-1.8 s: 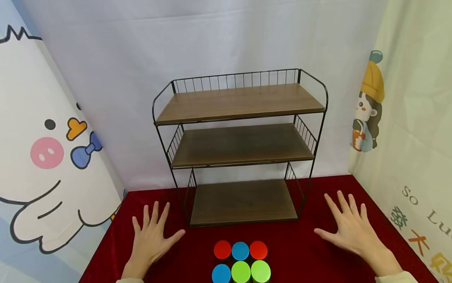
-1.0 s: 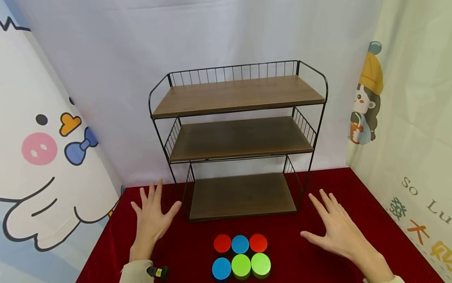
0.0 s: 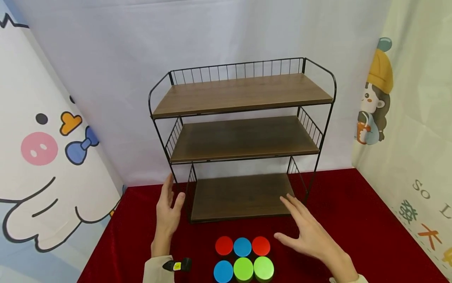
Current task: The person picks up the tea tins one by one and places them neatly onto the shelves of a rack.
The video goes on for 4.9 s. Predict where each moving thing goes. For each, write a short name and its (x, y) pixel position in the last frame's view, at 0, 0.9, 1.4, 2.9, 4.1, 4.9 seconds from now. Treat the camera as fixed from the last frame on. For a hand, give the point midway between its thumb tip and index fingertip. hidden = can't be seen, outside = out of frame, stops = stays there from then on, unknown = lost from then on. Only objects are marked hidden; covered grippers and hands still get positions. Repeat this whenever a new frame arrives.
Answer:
right hand: (271, 210) (257, 213) (264, 211) (271, 207) (263, 225) (261, 229)

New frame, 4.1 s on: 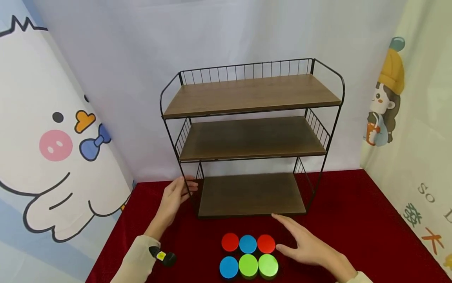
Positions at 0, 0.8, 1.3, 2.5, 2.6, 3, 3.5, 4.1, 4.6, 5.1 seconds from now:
red round tea tin: (266, 244) (266, 244) (266, 244) (266, 245) (267, 244) (267, 243) (268, 236) (269, 223) (272, 204) (276, 190)
right hand: (268, 223) (267, 227) (264, 229) (260, 237) (260, 237) (260, 236) (263, 230) (263, 217) (267, 200) (271, 187)

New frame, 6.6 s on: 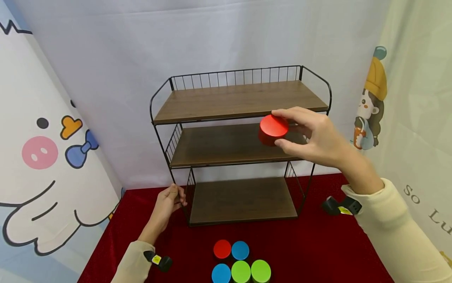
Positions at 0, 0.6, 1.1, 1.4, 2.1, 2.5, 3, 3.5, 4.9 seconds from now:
red round tea tin: (273, 130) (282, 111) (291, 95) stops
right hand: (270, 131) (278, 113) (286, 98) (289, 95) (289, 95) (289, 96) (294, 103) (299, 130) (276, 225)

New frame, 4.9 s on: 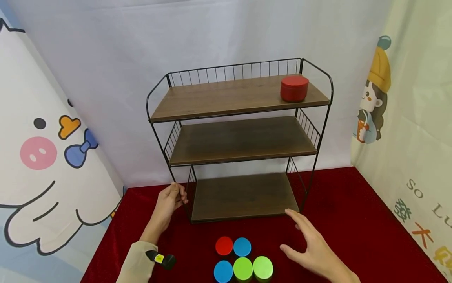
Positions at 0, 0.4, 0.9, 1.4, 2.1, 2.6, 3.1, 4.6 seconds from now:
green round tea tin: (263, 269) (263, 269) (263, 269) (263, 269) (263, 268) (262, 268) (268, 261) (244, 184)
right hand: (277, 222) (272, 233) (263, 246) (258, 256) (254, 259) (253, 261) (260, 255) (240, 183)

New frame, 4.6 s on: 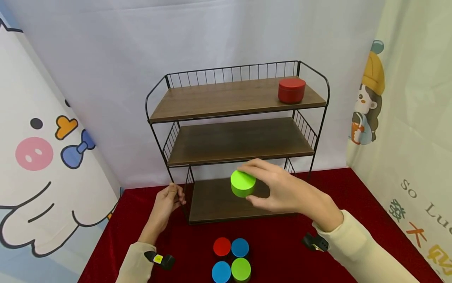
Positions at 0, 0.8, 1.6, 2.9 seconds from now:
green round tea tin: (243, 183) (224, 140) (202, 100) (195, 97)
right hand: (239, 183) (222, 142) (201, 104) (194, 102)

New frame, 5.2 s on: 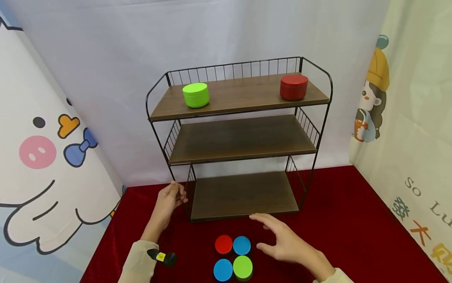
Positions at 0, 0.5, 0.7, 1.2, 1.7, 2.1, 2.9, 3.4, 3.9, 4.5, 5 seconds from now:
blue round tea tin: (242, 246) (242, 246) (242, 246) (242, 246) (242, 246) (242, 246) (249, 226) (264, 179) (274, 146) (280, 128) (280, 133)
right hand: (249, 226) (245, 239) (243, 240) (240, 241) (237, 240) (236, 240) (243, 221) (256, 179) (266, 148) (273, 130) (271, 134)

